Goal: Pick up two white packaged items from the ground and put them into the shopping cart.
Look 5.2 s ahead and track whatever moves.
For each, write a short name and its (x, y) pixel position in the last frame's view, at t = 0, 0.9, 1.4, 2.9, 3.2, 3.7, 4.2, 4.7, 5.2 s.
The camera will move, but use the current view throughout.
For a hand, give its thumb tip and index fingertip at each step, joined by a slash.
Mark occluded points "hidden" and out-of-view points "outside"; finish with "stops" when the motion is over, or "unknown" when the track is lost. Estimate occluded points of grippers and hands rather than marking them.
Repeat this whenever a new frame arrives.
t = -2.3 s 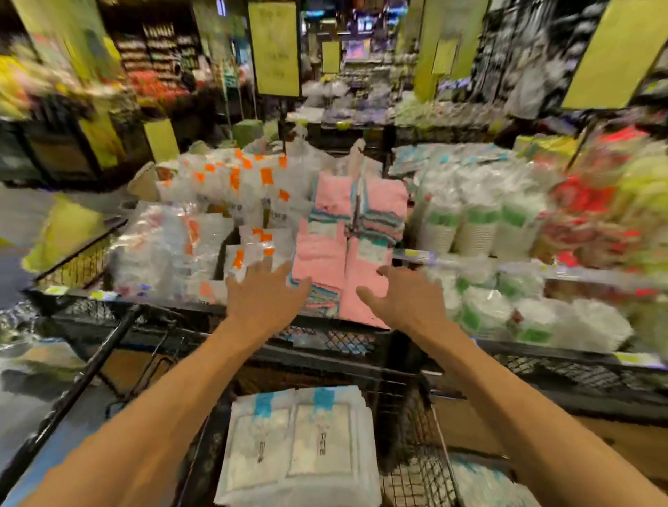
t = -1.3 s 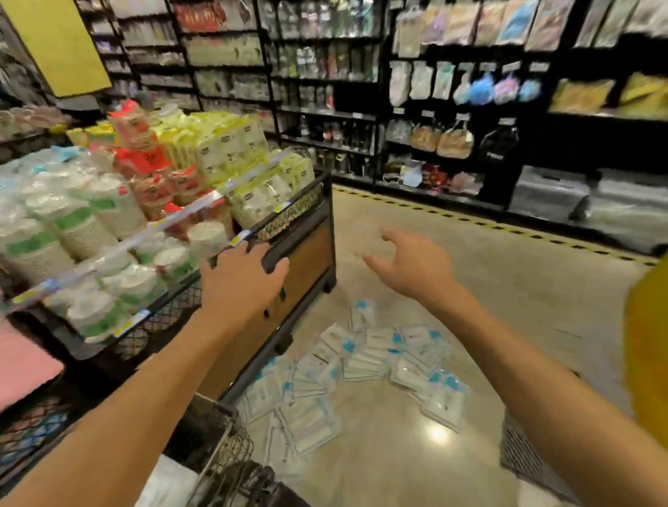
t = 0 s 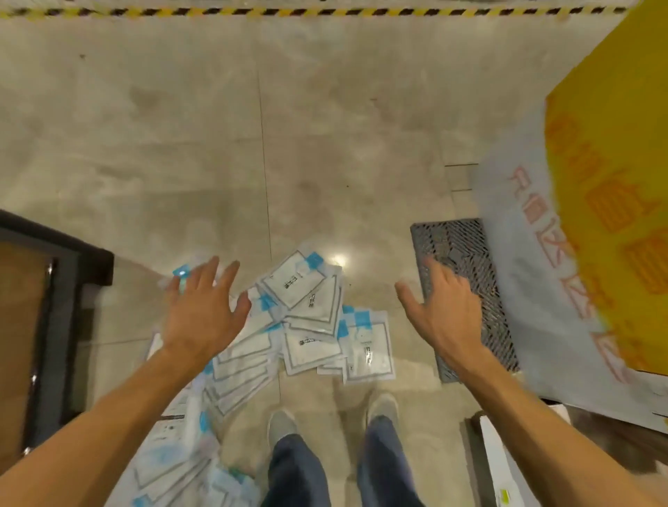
white packet with blue tab: (319, 300) (320, 300) (338, 288) hidden hidden hidden hidden hidden hidden
left hand: (244, 294)/(232, 263) (291, 291)/(274, 267) (284, 280)/(277, 274) unknown
right hand: (399, 283)/(425, 261) (318, 302)/(342, 293) (343, 296)/(346, 284) unknown

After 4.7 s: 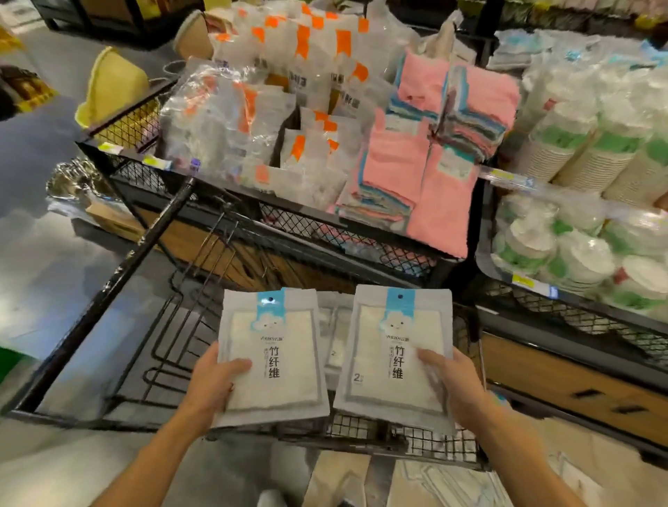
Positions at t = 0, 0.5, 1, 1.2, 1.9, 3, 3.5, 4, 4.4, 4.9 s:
white packet with blue tab: (271, 356) (299, 327) (305, 331) (322, 326) (322, 326) (322, 326) (322, 326) hidden hidden hidden
white packet with blue tab: (397, 356) (361, 335) (361, 340) (368, 336) stops
left hand: (249, 367)/(244, 349) (286, 329)/(283, 317) (296, 337)/(284, 317) (305, 324)/(295, 305) (375, 206)/(355, 178) outside outside outside (615, 491)/(610, 464) (537, 470)/(537, 444)
right hand: (417, 352)/(418, 345) (371, 330)/(374, 330) (363, 339)/(390, 339) (365, 329)/(386, 317) (437, 236)/(463, 213) outside outside outside outside outside/(558, 479)

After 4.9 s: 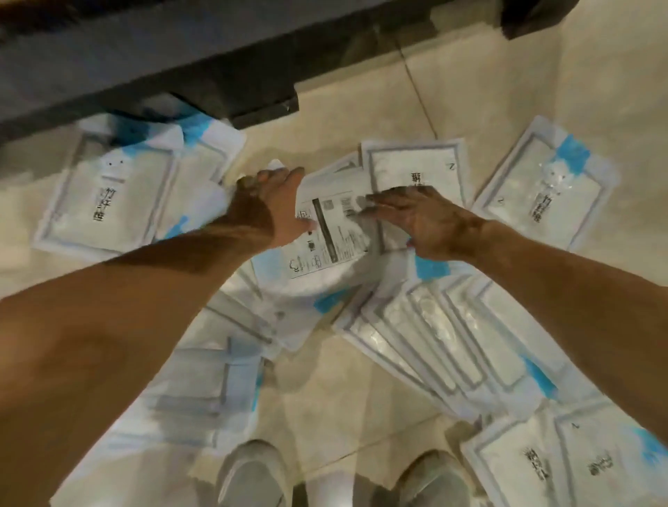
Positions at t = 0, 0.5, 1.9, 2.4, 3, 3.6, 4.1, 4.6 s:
white packet with barcode label: (318, 234) (304, 228) hidden hidden hidden hidden hidden hidden
white packet with blue tab: (415, 193) (428, 227) hidden hidden hidden hidden hidden hidden
left hand: (314, 222)/(297, 167) (301, 223)/(273, 180) unknown
right hand: (410, 242)/(360, 205) (389, 237)/(394, 197) unknown

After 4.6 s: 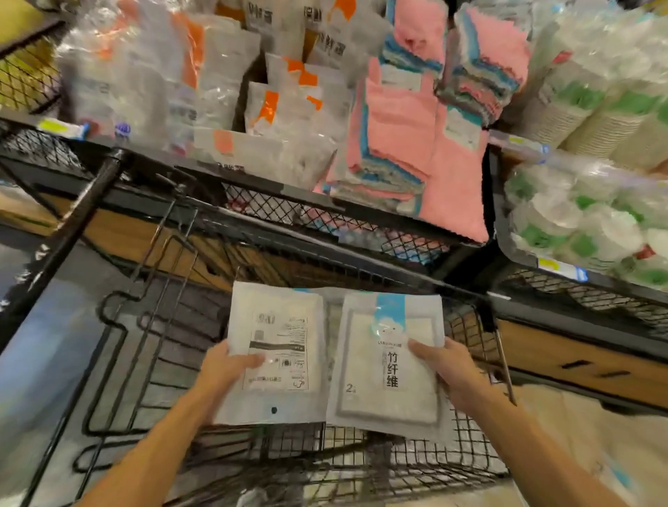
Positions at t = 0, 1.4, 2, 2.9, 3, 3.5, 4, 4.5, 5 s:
white packet with barcode label: (276, 353) (395, 443) (395, 443) hidden hidden hidden hidden hidden hidden
white packet with blue tab: (389, 365) (356, 344) stops
left hand: (264, 364)/(260, 349) (365, 235)/(338, 207) outside unknown
right hand: (408, 346)/(411, 340) (426, 260)/(447, 238) outside unknown

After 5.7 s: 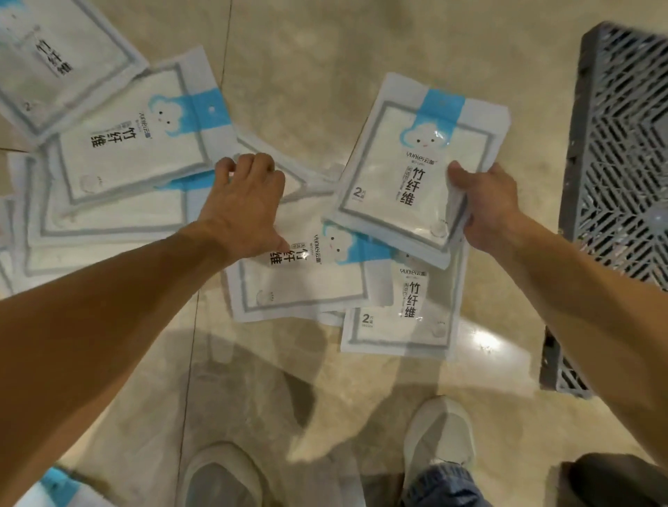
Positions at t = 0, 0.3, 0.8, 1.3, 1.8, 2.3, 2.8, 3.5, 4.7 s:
white packet with blue tab: (303, 259) (302, 277) hidden hidden hidden hidden hidden hidden hidden
white packet with blue tab: (417, 170) (424, 203) outside hidden hidden hidden hidden hidden hidden
left hand: (290, 247)/(273, 193) (289, 255)/(277, 225) outside unknown
right hand: (444, 171)/(451, 165) (454, 208)/(461, 195) outside unknown

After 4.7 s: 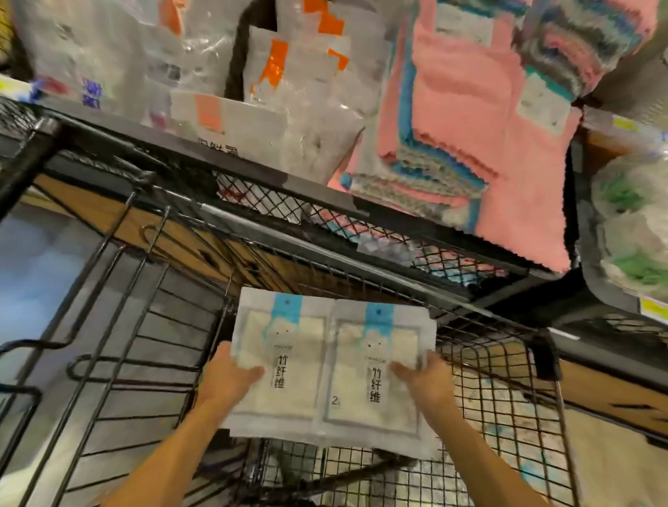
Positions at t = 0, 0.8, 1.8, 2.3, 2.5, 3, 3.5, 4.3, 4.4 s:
white packet with blue tab: (280, 366) (289, 409) hidden hidden hidden hidden hidden hidden hidden
white packet with blue tab: (377, 376) (399, 419) hidden hidden hidden hidden hidden hidden hidden
left hand: (262, 369)/(246, 358) (331, 307)/(304, 263) unknown
right hand: (394, 367)/(406, 363) (451, 346)/(478, 304) unknown

